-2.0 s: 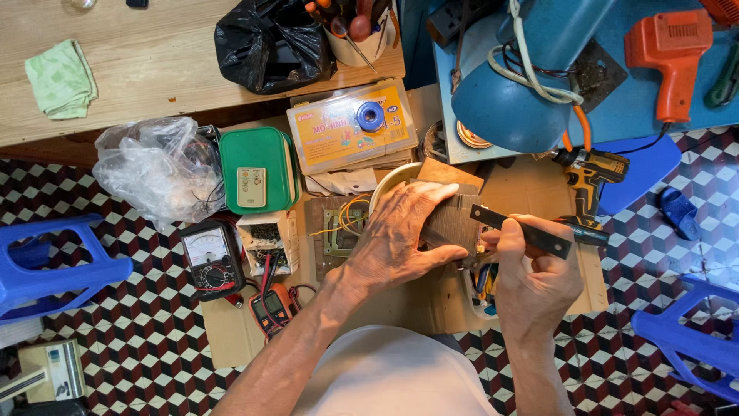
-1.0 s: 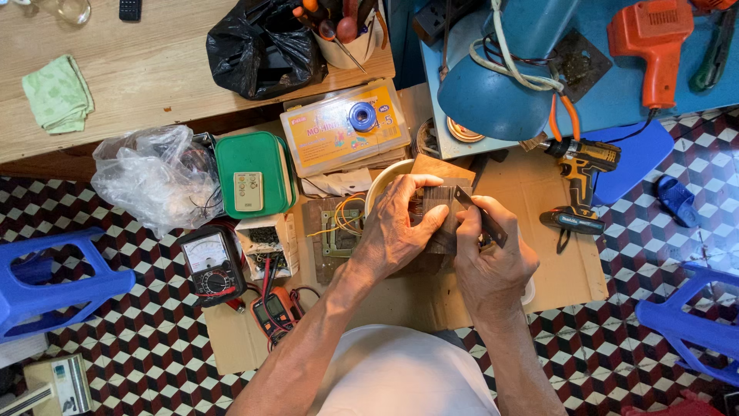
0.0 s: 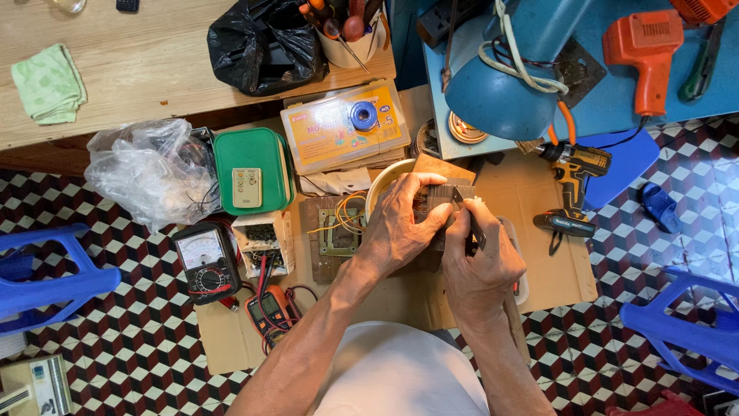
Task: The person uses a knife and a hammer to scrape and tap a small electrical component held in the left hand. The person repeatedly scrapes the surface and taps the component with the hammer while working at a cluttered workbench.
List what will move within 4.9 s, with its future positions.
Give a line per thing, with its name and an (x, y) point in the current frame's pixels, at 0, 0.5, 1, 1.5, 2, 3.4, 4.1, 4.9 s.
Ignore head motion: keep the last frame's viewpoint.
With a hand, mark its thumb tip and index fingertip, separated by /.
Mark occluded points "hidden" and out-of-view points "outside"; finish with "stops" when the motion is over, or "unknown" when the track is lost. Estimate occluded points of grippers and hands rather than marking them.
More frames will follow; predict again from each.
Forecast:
flat dark metal strip: (469, 217) (467, 217) (466, 204) (461, 179) (462, 177) hidden hidden hidden
left hand: (445, 208)/(437, 182) (447, 207)/(436, 181) (447, 208)/(438, 180) (449, 221)/(456, 182) stops
right hand: (465, 211)/(472, 205) (464, 214)/(473, 206) (459, 198)/(466, 192) (478, 190)/(477, 169) (477, 188)/(471, 168) (460, 189)/(466, 169) (458, 188)/(458, 175) (456, 180)/(460, 168)

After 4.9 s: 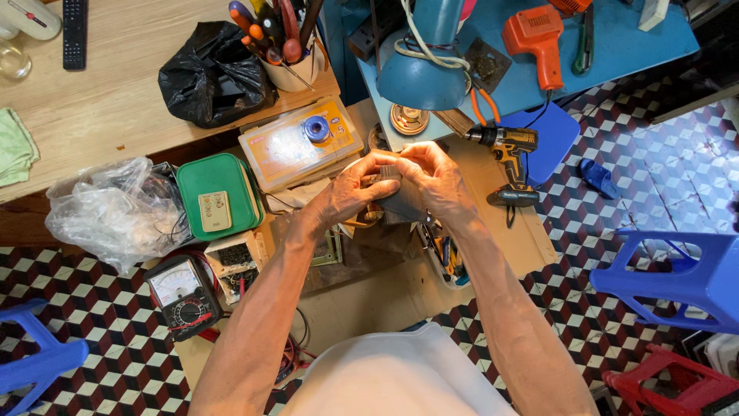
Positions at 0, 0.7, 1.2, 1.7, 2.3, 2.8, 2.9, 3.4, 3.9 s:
wooden-handled hammer: hidden (470, 248) (474, 243) (462, 191) (443, 194) (435, 195) (439, 192) (441, 189) (442, 202)
left hand: (396, 187)/(402, 168) (400, 186)/(406, 171) (398, 191)/(400, 178) (400, 201)/(397, 181) stops
right hand: (399, 162)/(401, 154) (474, 271)/(488, 259) (476, 258)/(485, 247) (460, 207)/(459, 178) (439, 207)/(437, 178) (434, 206)/(433, 180) (434, 204)/(435, 178) (436, 204)/(438, 182) (442, 215)/(442, 192)

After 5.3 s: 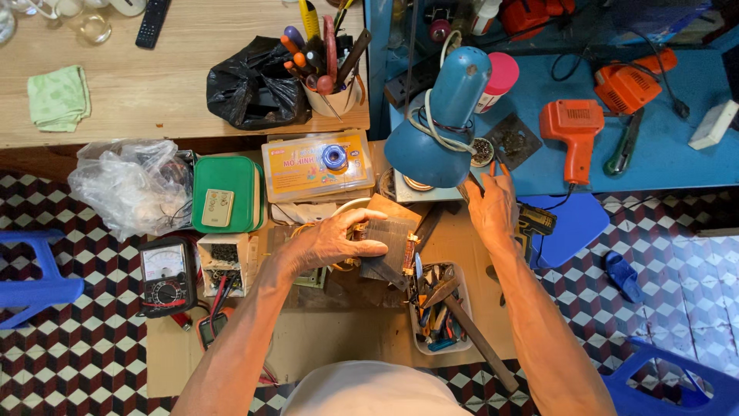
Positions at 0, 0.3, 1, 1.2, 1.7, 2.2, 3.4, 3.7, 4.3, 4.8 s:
flat dark metal strip: hidden hidden hidden hidden hidden hidden (456, 227) (443, 251) (408, 241) (410, 240)
left hand: (381, 251)/(383, 220) (383, 250)/(384, 221) (380, 247)/(386, 218) (381, 248)/(387, 220) (380, 248)/(386, 220) (378, 248)/(385, 219) (378, 248)/(380, 221) (379, 245)/(381, 222) (376, 236)/(380, 222) (378, 236)/(381, 220)
right hand: (469, 183)/(480, 176) (467, 183)/(472, 180) (478, 174)/(480, 179) (475, 173)/(480, 176) (470, 175)/(476, 174) (463, 175)/(468, 170) (456, 248)/(464, 232) (452, 242)/(447, 241) (415, 237)/(416, 230) (407, 234)/(409, 229)

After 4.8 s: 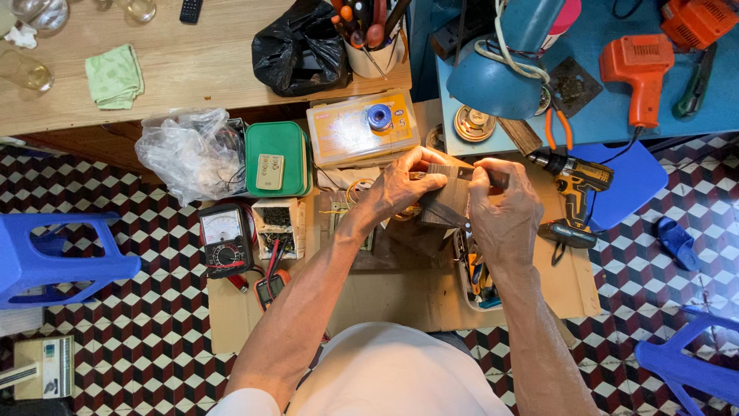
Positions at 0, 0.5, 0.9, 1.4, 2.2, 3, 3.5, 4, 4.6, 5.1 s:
flat dark metal strip: (483, 177) (482, 178) (484, 178) (486, 182) (481, 182) (486, 185) (484, 185) (482, 184) (462, 184) (458, 188)
right hand: (481, 170)/(482, 166) (477, 173)/(475, 164) (479, 173)/(478, 166) (478, 176)/(481, 170) (474, 177)/(478, 172) (479, 178)/(481, 172) (477, 180)/(480, 174) (476, 179)/(477, 173) (459, 180)/(462, 173) (456, 183)/(458, 176)

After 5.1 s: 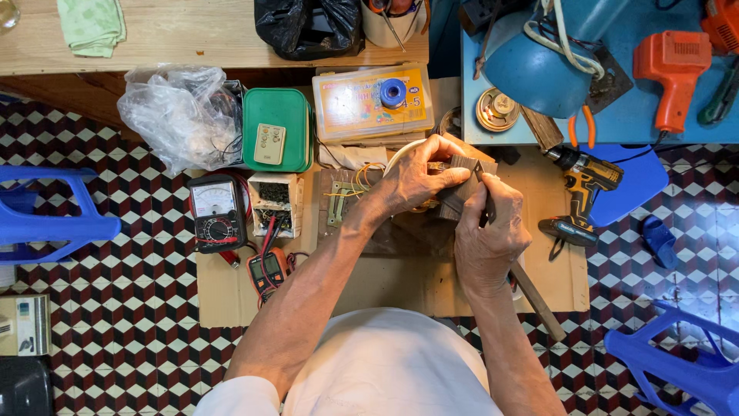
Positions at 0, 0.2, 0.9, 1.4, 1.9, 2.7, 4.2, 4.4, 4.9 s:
flat dark metal strip: (485, 191) (486, 188) (472, 194) (503, 195) stops
left hand: (461, 173)/(458, 157) (461, 172)/(458, 157) (463, 171)/(458, 155) (462, 168)/(455, 159) (466, 165)/(453, 162) stops
right hand: (482, 185)/(487, 178) (482, 184)/(486, 177) (472, 188)/(477, 175) (498, 191)/(501, 177) (495, 190)/(498, 178) (495, 190)/(498, 178) (499, 185)/(501, 173) stops

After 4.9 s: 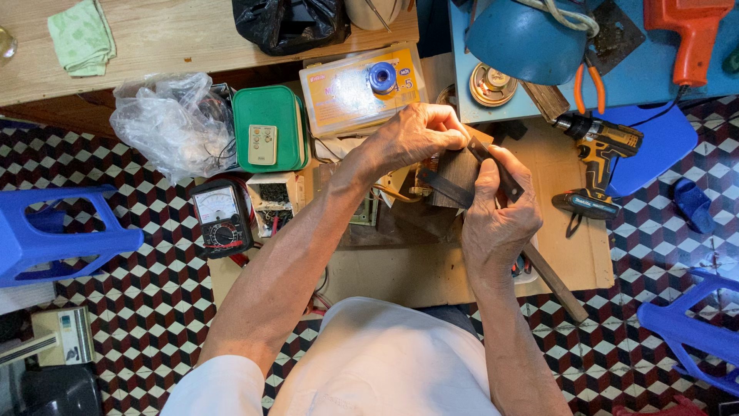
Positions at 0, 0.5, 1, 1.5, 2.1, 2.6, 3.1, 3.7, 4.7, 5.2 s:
flat dark metal strip: (494, 169) (493, 169) (491, 168) (476, 172) (467, 137) (471, 136) (470, 134) (461, 125) (494, 198) (507, 226)
left hand: (462, 140)/(458, 143) (461, 139)/(458, 142) (462, 139)/(458, 142) (461, 139)/(459, 143) (455, 137)/(468, 133) (453, 135)/(468, 134) (451, 135)/(468, 134) (449, 132)/(460, 135) (446, 134)/(460, 136) (456, 130)/(464, 130)
right hand: (490, 162)/(493, 149) (487, 162)/(489, 149) (485, 163)/(489, 151) (473, 165)/(477, 150) (475, 139)/(480, 133) (486, 108)/(476, 117) (477, 116)/(476, 114) (471, 125)/(464, 118) (524, 134)/(510, 126) (537, 219)/(523, 216)

